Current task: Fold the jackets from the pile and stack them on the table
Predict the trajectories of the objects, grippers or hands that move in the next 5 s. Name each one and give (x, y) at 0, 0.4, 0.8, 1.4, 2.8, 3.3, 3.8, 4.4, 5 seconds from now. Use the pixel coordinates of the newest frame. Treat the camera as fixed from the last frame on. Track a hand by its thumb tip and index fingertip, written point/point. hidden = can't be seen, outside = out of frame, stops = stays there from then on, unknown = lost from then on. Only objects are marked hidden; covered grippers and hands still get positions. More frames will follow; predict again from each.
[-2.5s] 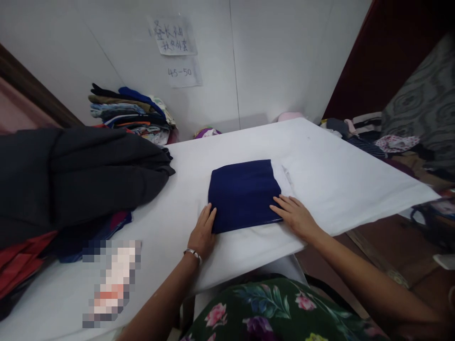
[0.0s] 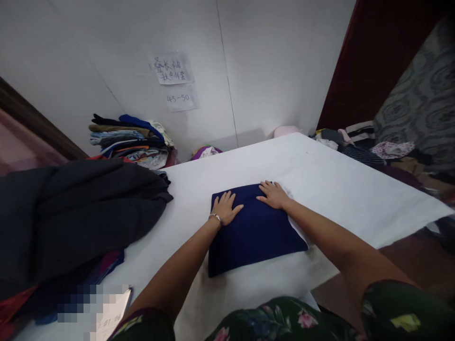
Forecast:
navy jacket with white trim: (255, 227) (255, 227) (256, 227) hidden (248, 237) (253, 235) (250, 237) (250, 241) (282, 223)
left hand: (241, 202)/(235, 193) (230, 203)/(226, 196) (217, 221)/(211, 215) (230, 218)/(228, 212) (221, 231)/(217, 231) (219, 233)/(216, 233) (221, 234)/(218, 230) (215, 236)/(217, 230) (244, 222)/(240, 219)
right hand: (256, 196)/(256, 185) (271, 194)/(273, 184) (289, 204)/(294, 195) unknown

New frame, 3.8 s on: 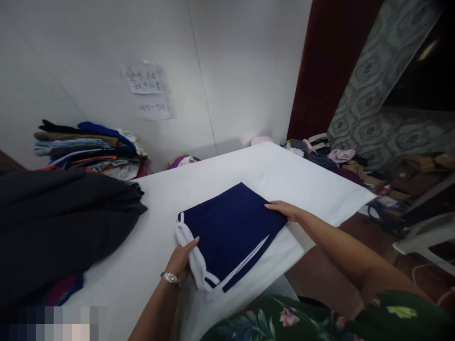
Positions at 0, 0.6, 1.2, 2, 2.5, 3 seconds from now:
navy jacket with white trim: (229, 233) (226, 236) (254, 218) (232, 234) (231, 236) (239, 228)
left hand: (202, 237)/(199, 235) (195, 241)/(197, 235) (223, 223)/(220, 221) (190, 216)/(185, 212) (175, 259)/(173, 257) (204, 221)/(200, 216)
right hand: (265, 206)/(263, 207) (263, 210)/(260, 208) (288, 204)/(284, 202) (266, 262)/(264, 263) (255, 204)/(254, 199) (268, 224)/(265, 222)

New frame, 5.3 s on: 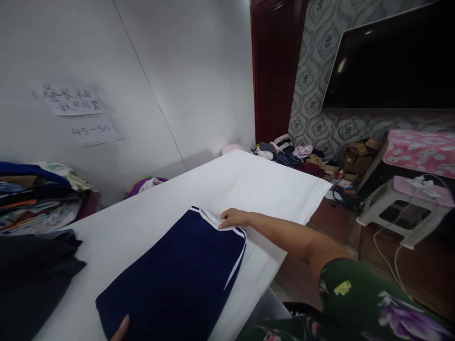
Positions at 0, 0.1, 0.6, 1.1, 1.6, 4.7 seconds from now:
navy jacket with white trim: (178, 282) (178, 281) (192, 269) (206, 257) (265, 201) hidden

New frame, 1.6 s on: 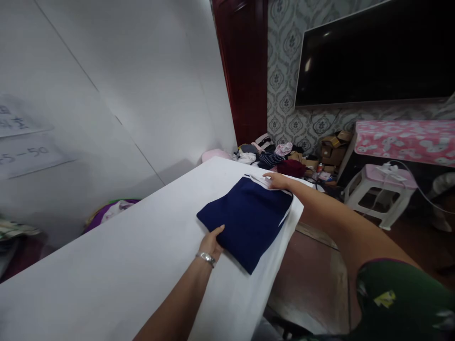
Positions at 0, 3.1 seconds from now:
right hand: (270, 188)/(262, 176) outside

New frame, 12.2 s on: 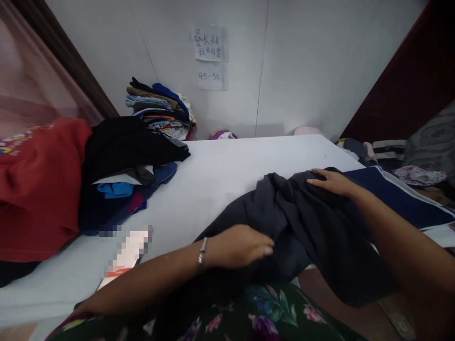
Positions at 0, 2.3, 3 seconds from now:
dark gray jacket: (291, 232) (238, 199) (237, 199)
left hand: (268, 249)/(274, 249) (191, 211)/(184, 202) (265, 251)/(271, 242)

